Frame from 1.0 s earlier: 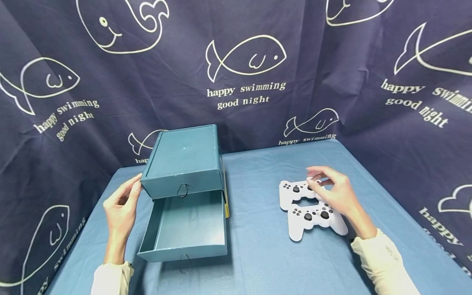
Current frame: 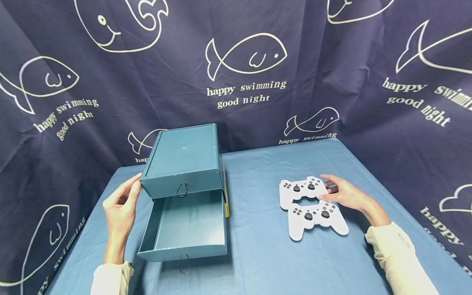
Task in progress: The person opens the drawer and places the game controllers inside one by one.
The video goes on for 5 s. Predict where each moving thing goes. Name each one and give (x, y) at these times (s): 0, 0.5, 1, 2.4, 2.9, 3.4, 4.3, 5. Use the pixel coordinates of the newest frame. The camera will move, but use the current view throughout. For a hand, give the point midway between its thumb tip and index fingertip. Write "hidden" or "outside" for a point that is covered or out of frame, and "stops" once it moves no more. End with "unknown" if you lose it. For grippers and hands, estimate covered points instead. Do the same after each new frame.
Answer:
white game controller: (304, 188) (304, 188) (304, 188) (301, 177) (299, 174) (286, 179) (253, 191) (224, 203)
right hand: (325, 187) (322, 188) (322, 188) (322, 179) (319, 177) (308, 182) (279, 193) (251, 204)

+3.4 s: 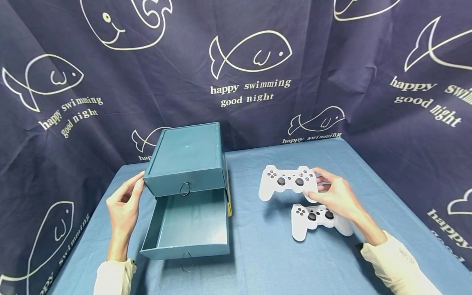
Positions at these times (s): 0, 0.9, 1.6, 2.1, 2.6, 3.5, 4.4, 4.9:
white game controller: (290, 179) (258, 192) (228, 203) (213, 206) (202, 208) (191, 212) (189, 217) (185, 226)
right hand: (312, 182) (283, 193) (254, 203) (239, 206) (230, 207) (216, 209) (212, 211) (212, 211)

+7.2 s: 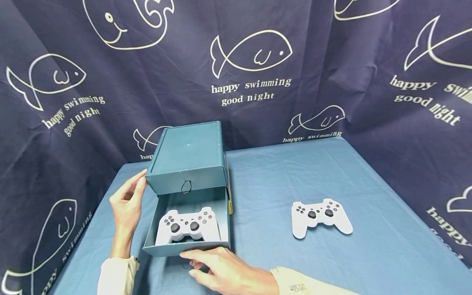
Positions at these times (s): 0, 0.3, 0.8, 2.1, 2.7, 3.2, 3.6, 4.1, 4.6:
teal drawer with loop handle: (188, 239) (188, 239) (189, 239) (191, 228) (192, 210) (193, 202) (193, 198) stops
right hand: (189, 266) (186, 265) (187, 268) (188, 250) (189, 226) (191, 216) (191, 211) stops

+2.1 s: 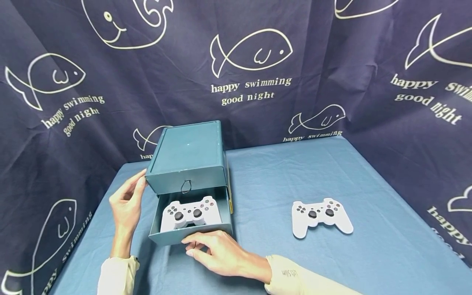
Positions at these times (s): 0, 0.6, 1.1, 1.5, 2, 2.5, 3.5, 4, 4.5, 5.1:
teal drawer with loop handle: (191, 228) (192, 210) (193, 202) (193, 198) stops
right hand: (189, 250) (189, 226) (191, 216) (191, 211) (191, 209) (191, 210) (204, 219) (203, 220) (202, 221) (203, 225)

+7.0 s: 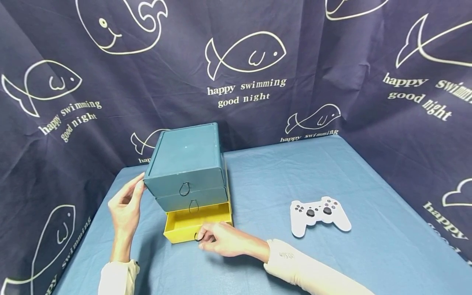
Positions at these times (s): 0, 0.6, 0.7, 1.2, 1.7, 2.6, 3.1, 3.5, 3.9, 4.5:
yellow drawer with loop handle: (198, 224) (198, 229) (197, 230) (197, 233) (197, 235) stops
right hand: (203, 246) (203, 259) (204, 261) (204, 271) (203, 275) (202, 283) (205, 286) (223, 281) (255, 249) (309, 226)

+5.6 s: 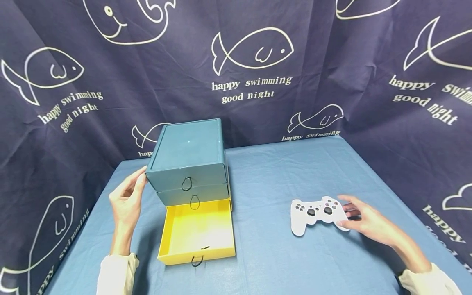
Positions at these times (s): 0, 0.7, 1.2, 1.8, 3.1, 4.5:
white game controller: (319, 211) (319, 211) (317, 212) (302, 212) (261, 213) (216, 219)
right hand: (342, 210) (338, 212) (336, 213) (324, 215) (285, 215) (240, 220)

